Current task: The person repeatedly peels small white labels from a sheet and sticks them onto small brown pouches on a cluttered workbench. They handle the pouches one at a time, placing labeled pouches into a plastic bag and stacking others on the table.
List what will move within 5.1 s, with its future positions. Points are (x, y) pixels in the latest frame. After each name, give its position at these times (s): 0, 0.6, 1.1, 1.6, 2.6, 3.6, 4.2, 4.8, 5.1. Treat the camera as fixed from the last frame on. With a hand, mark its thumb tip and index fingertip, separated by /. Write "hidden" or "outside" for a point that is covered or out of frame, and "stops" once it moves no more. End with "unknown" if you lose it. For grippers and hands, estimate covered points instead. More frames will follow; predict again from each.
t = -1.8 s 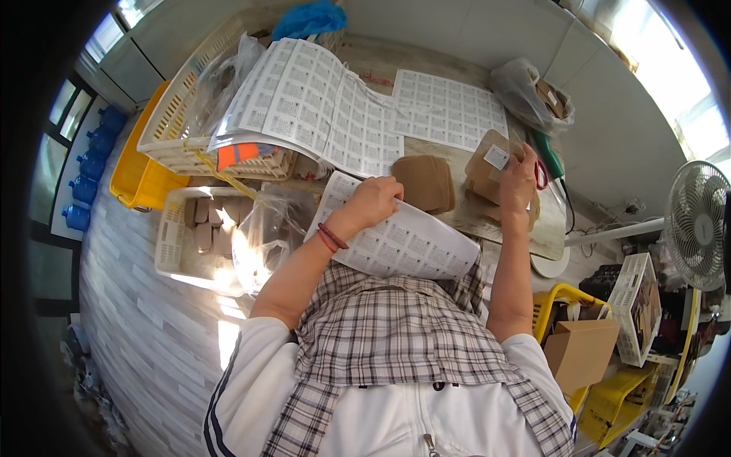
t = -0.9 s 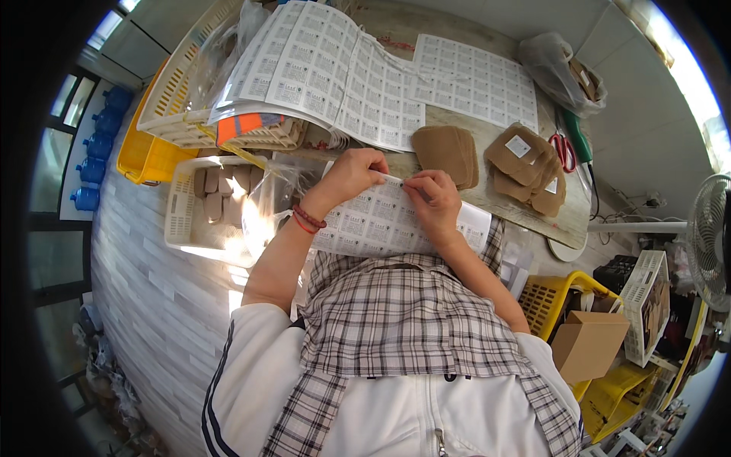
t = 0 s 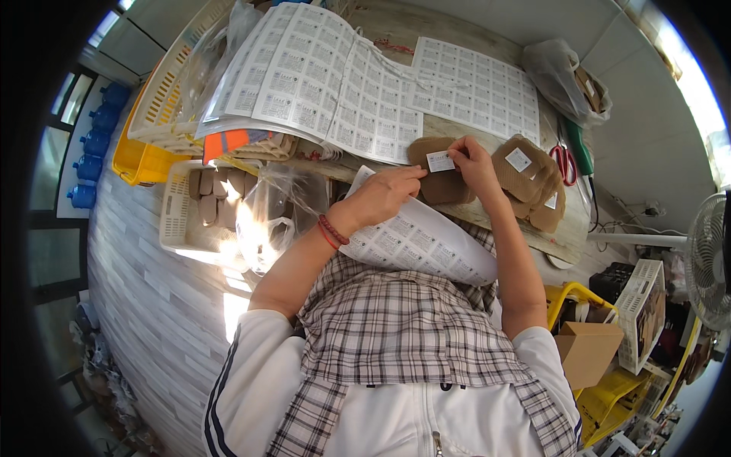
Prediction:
white label sheet: (413, 240) (415, 239) (415, 239) (412, 237) (411, 236) (378, 234) (375, 235) (412, 241) (412, 239)
brown pouch: (439, 170) (439, 170) (439, 170) (439, 170) (448, 163) (519, 167) stops
small white label: (440, 161) (437, 162) (436, 162) (435, 163) (447, 153) (520, 163) stops
small white label: hidden hidden hidden hidden hidden hidden (379, 191) (444, 155) (440, 158)
left hand: (409, 194)/(407, 193) (410, 195)/(408, 194) (407, 195)/(406, 195) (413, 195)/(412, 194) (410, 192)/(411, 190) (373, 185)/(375, 176) (369, 188)/(373, 183) (409, 192)/(405, 190) (413, 192)/(410, 192)
right hand: (451, 151)/(453, 152) (447, 153)/(449, 152) (447, 153)/(449, 152) (447, 154)/(451, 142) (462, 149)/(468, 145) (400, 200)/(405, 193) (393, 205)/(394, 202) (456, 148)/(458, 150) (451, 151)/(453, 149)

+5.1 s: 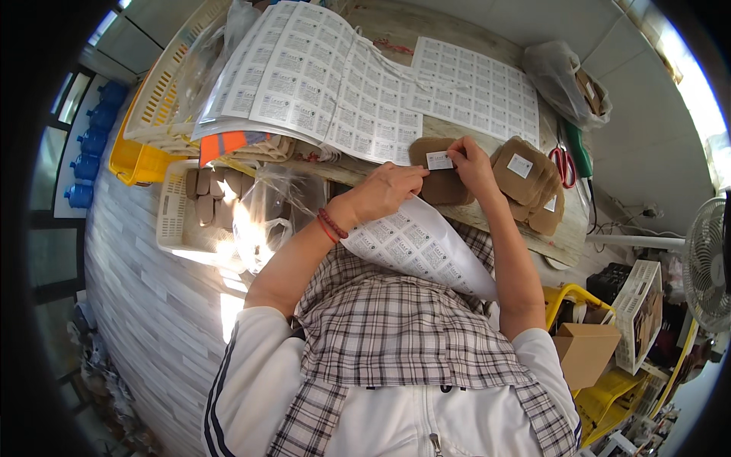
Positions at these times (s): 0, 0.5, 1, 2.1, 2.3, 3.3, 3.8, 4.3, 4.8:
white label sheet: (411, 242) (412, 242) (413, 242) (415, 241) (417, 241) (396, 241) (415, 243) (424, 248) (418, 246)
brown pouch: (440, 170) (440, 170) (440, 170) (441, 168) (448, 162) (529, 175) stops
small white label: (440, 160) (438, 161) (436, 161) (441, 160) (448, 153) (531, 169) stops
left hand: (412, 195)/(409, 195) (413, 194)/(410, 194) (411, 192)/(408, 193) (414, 193)/(410, 192) (413, 192)/(410, 191) (369, 191)/(369, 187) (352, 209)/(359, 202) (368, 212)/(376, 192) (368, 208)/(375, 197)
right hand: (450, 153)/(453, 151) (448, 153)/(451, 151) (447, 154)/(450, 151) (459, 153)/(463, 151) (467, 149)/(472, 147) (521, 180)/(541, 165) (506, 232)/(514, 220) (431, 223)/(436, 213) (384, 213)/(386, 209)

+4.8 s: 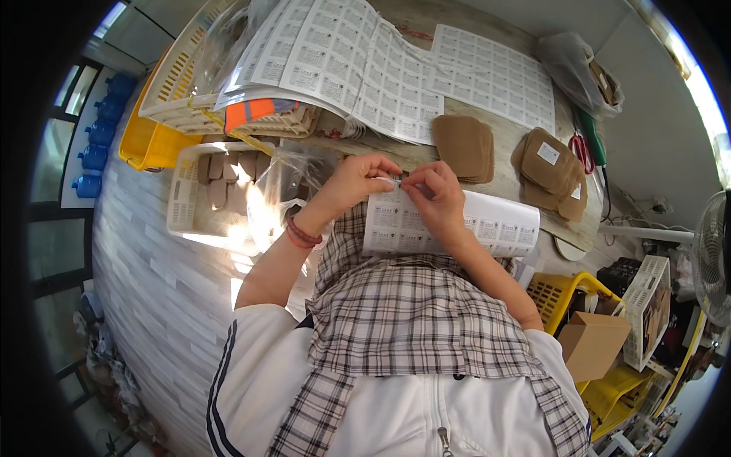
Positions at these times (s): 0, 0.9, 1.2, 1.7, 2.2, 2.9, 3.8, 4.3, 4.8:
white label sheet: (440, 222) (462, 221) stops
small white label: (395, 181) (474, 142) (460, 141) (456, 141) (456, 141) (459, 143) (454, 141) (456, 140) (460, 140)
left hand: (391, 182)/(398, 172) (427, 171)/(429, 169) (431, 170)/(432, 168) (427, 170)/(435, 165) (432, 171)/(434, 169) (430, 169)/(434, 167) (432, 172)/(430, 173) (435, 174)/(432, 173) (430, 178)/(427, 176)
right hand: (407, 188)/(409, 183) (483, 135)/(484, 137) (471, 133)/(474, 132) (466, 131)/(469, 131) (467, 132)/(470, 131) (468, 131)/(471, 132) (463, 136)/(468, 129) (483, 135)/(486, 126) (476, 133)/(479, 133)

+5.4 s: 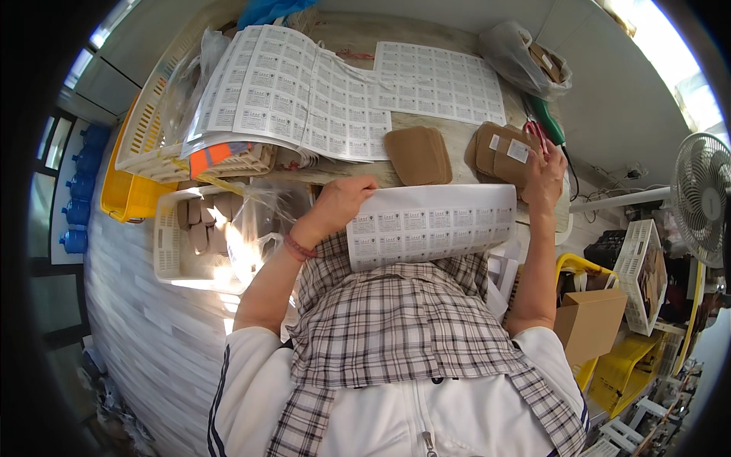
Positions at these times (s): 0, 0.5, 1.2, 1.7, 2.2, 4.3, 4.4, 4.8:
white label sheet: (432, 223) (386, 227) (381, 223) (379, 234) (355, 236) (341, 211) stops
left hand: (371, 192)/(371, 191) (306, 190)/(310, 180) (311, 220)/(313, 198) (302, 224)/(305, 214) (328, 204)/(327, 194) (407, 198)/(405, 197) stops
right hand: (534, 152)/(545, 143) (458, 223)/(460, 199) (455, 227)/(459, 199) (457, 224)/(464, 215) (410, 218)/(421, 216) (421, 142)/(421, 142) stops

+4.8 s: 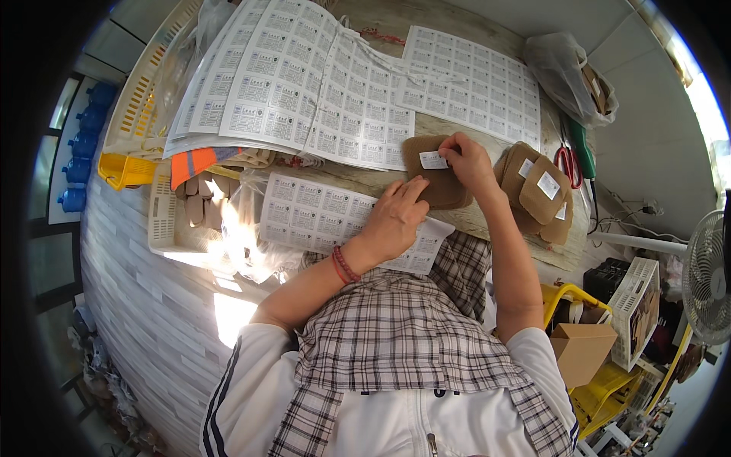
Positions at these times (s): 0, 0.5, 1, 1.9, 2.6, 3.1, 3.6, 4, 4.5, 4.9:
white label sheet: (345, 222) (345, 222) (345, 222) (345, 222) (355, 230) (352, 232) (361, 231) stops
brown pouch: (435, 171) (435, 171) (435, 171) (451, 169) (526, 184) stops
small white label: (433, 160) (432, 162) (433, 162) (453, 159) (529, 180) stops
small white label: hidden hidden hidden hidden (425, 212) (422, 217) (455, 185) (429, 170) stops
left hand: (419, 215)/(416, 214) (421, 213)/(418, 212) (420, 214)/(418, 210) (420, 216)/(417, 212) (428, 221)/(426, 211) (404, 214)/(405, 207) (407, 216)/(409, 216) stops
right hand: (442, 151)/(444, 149) (441, 152)/(444, 146) (468, 156)/(473, 147) (474, 158)/(482, 151) (441, 220)/(444, 216) (438, 223)/(441, 223) (471, 181)/(472, 183) (441, 159)/(442, 158) (440, 160)/(443, 159) (438, 167)/(441, 159)

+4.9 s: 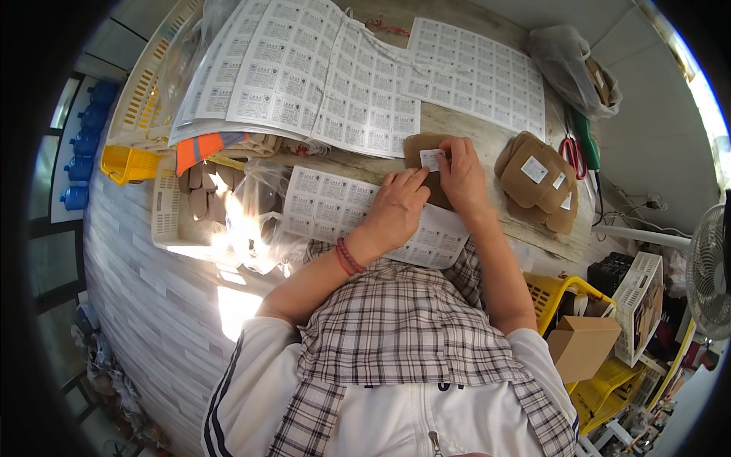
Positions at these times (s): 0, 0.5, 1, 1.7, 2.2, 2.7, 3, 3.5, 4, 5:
white label sheet: (367, 217) (367, 217) (367, 217) (382, 227) (387, 234) stops
brown pouch: (434, 169) (436, 170) (448, 161) (547, 172) stops
small white label: (432, 159) (435, 159) (449, 150) (552, 165) stops
small white label: hidden hidden hidden (435, 206) (429, 222) (438, 163) (437, 164) (435, 164) (433, 166) (447, 160)
right hand: (443, 156)/(446, 148) (455, 156)/(459, 152) (471, 151)/(477, 147) (442, 211)/(447, 206) (443, 229)/(448, 229) (450, 154)/(452, 155) (448, 154)/(450, 153) (446, 155)/(449, 154) (445, 161)/(449, 154) (467, 154)/(473, 151)

